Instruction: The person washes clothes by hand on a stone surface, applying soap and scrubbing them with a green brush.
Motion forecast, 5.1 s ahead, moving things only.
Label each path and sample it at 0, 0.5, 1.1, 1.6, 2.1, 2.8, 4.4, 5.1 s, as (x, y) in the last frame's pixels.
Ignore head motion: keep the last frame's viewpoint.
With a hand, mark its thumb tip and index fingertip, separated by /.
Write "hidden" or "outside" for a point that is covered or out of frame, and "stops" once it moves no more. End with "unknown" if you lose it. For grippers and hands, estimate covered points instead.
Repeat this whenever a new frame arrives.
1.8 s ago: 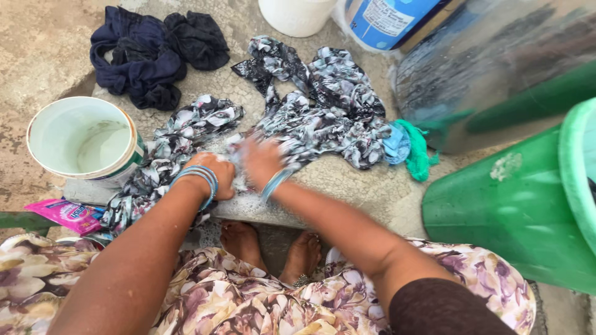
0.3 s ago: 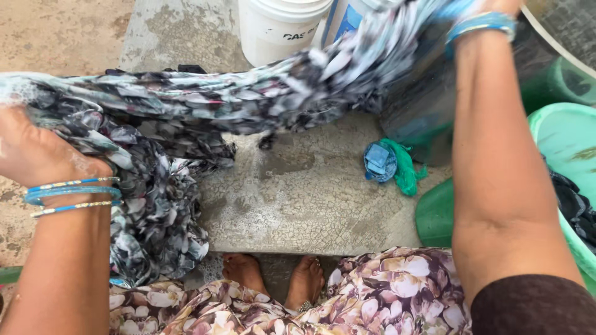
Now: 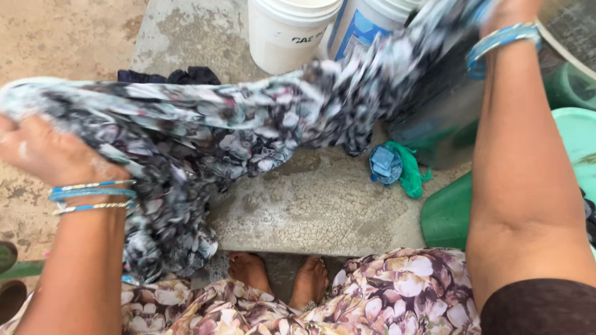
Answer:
black and white floral garment: (205, 135) (193, 152) (223, 147) (249, 156) (240, 160) (248, 164) stops
blue ridged scrub brush: (481, 13) hidden hidden (321, 114) (329, 79) hidden hidden hidden
left hand: (30, 113)/(24, 125) (25, 94)/(13, 88) (123, 112)/(91, 91) (277, 186)/(292, 166) (161, 123)/(167, 116) (209, 207)/(207, 209) (233, 214)/(226, 210) (228, 209)/(221, 205)
right hand: (439, 46)/(442, 40) (314, 127)/(317, 128) (377, 41)/(383, 29) (318, 96)/(314, 96) (317, 88)/(320, 75) (266, 157)/(268, 145) (246, 168)/(249, 162) (264, 146)/(263, 141)

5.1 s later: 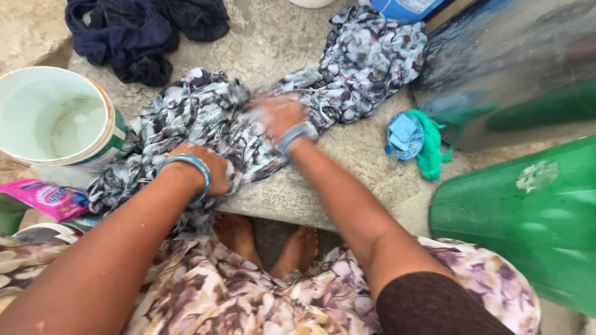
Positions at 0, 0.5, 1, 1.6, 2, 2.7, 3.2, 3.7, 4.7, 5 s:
black and white floral garment: (247, 130) (244, 128) (238, 150) (248, 129) (243, 117) (240, 123) (248, 117) (236, 152) (238, 144) (238, 141)
blue ridged scrub brush: hidden (248, 130) (355, 80) hidden hidden (304, 102) (295, 107) (342, 91) (284, 111) (298, 113)
left hand: (222, 182)/(214, 174) (220, 184)/(211, 174) (308, 167)/(289, 130) (191, 179)/(185, 169) (196, 168)/(192, 169) (195, 161)/(194, 159) (189, 157)/(190, 159) (293, 162)/(293, 144) (237, 193)/(220, 182) (242, 187)/(222, 180)
right hand: (269, 107)/(269, 100) (259, 122)/(257, 112) (354, 63)/(352, 62) (254, 138)/(256, 114) (241, 133)/(237, 123) (295, 110)/(295, 97) (292, 112)/(299, 106) (335, 77)/(332, 76) (284, 110)/(290, 97) (279, 126)/(282, 118)

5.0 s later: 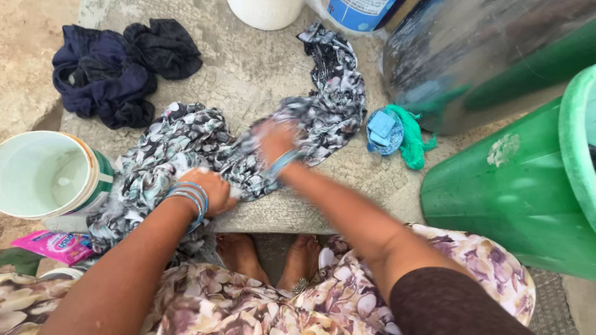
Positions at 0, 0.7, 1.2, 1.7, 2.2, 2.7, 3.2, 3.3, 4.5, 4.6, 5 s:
black and white floral garment: (228, 158) (225, 167) (205, 152) (207, 159) (219, 163) (221, 165) (215, 153) (210, 132) (233, 167) (212, 160) (228, 165)
blue ridged scrub brush: (284, 123) (315, 123) (311, 122) (306, 121) (300, 120) (324, 99) (350, 72) (371, 61) (229, 160) (219, 167) hidden
left hand: (234, 201)/(215, 198) (298, 165)/(270, 138) (225, 203)/(224, 197) (234, 204)/(226, 205) (238, 203)/(228, 207) (240, 203)/(229, 206) (198, 136)/(198, 132) (169, 111)/(170, 111) (240, 227)/(227, 213) (241, 226)/(236, 205) (247, 225)/(233, 211)
right hand: (268, 138)/(270, 130) (313, 123)/(322, 110) (226, 183)/(221, 165) (232, 153)/(236, 146) (293, 123)/(299, 110) (326, 98)/(322, 98) (358, 61)/(356, 52) (379, 46)/(385, 32) (262, 139)/(263, 130) (233, 154)/(233, 146) (280, 144)/(286, 131)

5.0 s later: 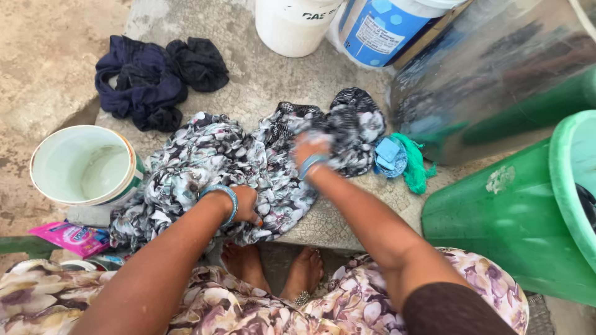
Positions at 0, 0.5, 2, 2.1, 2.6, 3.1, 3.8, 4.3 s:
black and white floral garment: (242, 167) (243, 163) (236, 166) (239, 167) (233, 173) (228, 170) (233, 168) (229, 175)
blue ridged scrub brush: hidden hidden (290, 157) (310, 146) hidden hidden (351, 120) (347, 123)
left hand: (257, 226)/(244, 211) (256, 218)/(242, 203) (248, 225)/(252, 213) (256, 223)/(242, 216) (261, 222)/(244, 217) (263, 221)/(243, 218) (267, 210)/(248, 209) (314, 178)/(307, 158)
right hand: (291, 153)/(298, 142) (287, 178)/(291, 168) (281, 165)/(282, 148) (295, 150)/(298, 140) (309, 151)/(307, 156) (278, 178)/(274, 169) (339, 131)/(361, 108) (343, 131)/(353, 114)

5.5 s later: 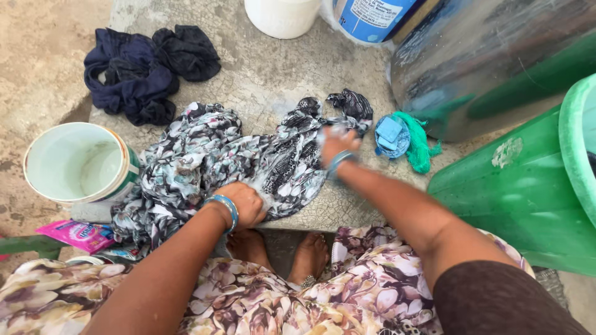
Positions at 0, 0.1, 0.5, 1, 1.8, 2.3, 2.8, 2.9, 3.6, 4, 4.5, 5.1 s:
black and white floral garment: (228, 167) (228, 162) (227, 165) (227, 157) (214, 165) (211, 165) (211, 162) (211, 160) (207, 166) (217, 165) (210, 182) (206, 178)
blue ridged scrub brush: (323, 139) (325, 136) (330, 125) (337, 112) hidden hidden hidden (272, 164) (312, 136) (332, 122) (287, 149) (285, 150)
left hand: (263, 212)/(246, 212) (262, 212)/(245, 212) (260, 211)/(242, 211) (268, 189)/(256, 187) (259, 211)/(256, 208) (254, 209)/(253, 207) (252, 213)/(250, 209) (250, 214)/(248, 211) (254, 213)/(252, 211) (257, 210)/(251, 205) (276, 206)/(265, 205) (271, 223)/(272, 204)
right hand: (307, 148)/(312, 137) (285, 168)/(285, 157) (304, 156)/(313, 139) (333, 125)/(335, 110) (274, 159)/(271, 154) (271, 160)/(276, 153) (267, 172)/(272, 159) (272, 168)/(276, 153) (281, 166)/(289, 152) (335, 137)/(336, 114) (280, 162)/(283, 154) (285, 153)/(285, 136)

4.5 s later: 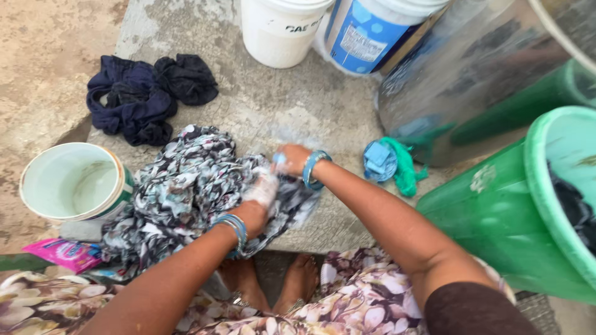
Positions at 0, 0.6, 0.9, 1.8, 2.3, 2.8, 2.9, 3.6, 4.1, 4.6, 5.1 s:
black and white floral garment: (205, 194) (201, 190) (203, 189) (202, 181) (208, 182) (204, 179) (203, 184) (206, 182) (201, 193) (223, 190) (219, 198)
blue ridged scrub brush: (279, 159) (278, 160) hidden hidden hidden hidden (391, 145) stops
left hand: (271, 215)/(260, 215) (266, 232)/(266, 213) (270, 247)/(268, 196) (274, 220)/(240, 207) (274, 219)/(236, 193) (274, 220)/(237, 207) (274, 222)/(244, 179) (277, 224)/(261, 184) (253, 213)/(250, 211) (247, 178)/(254, 167) (264, 170)/(274, 156)
right hand: (274, 172)/(277, 164) (278, 163)/(278, 146) (284, 163)/(287, 160) (279, 170)/(276, 156) (325, 115)/(330, 115) (342, 127)/(348, 120) (300, 156)/(311, 136) (290, 148)/(301, 139) (293, 189)/(283, 173) (355, 149)/(352, 142) (326, 154)/(330, 141)

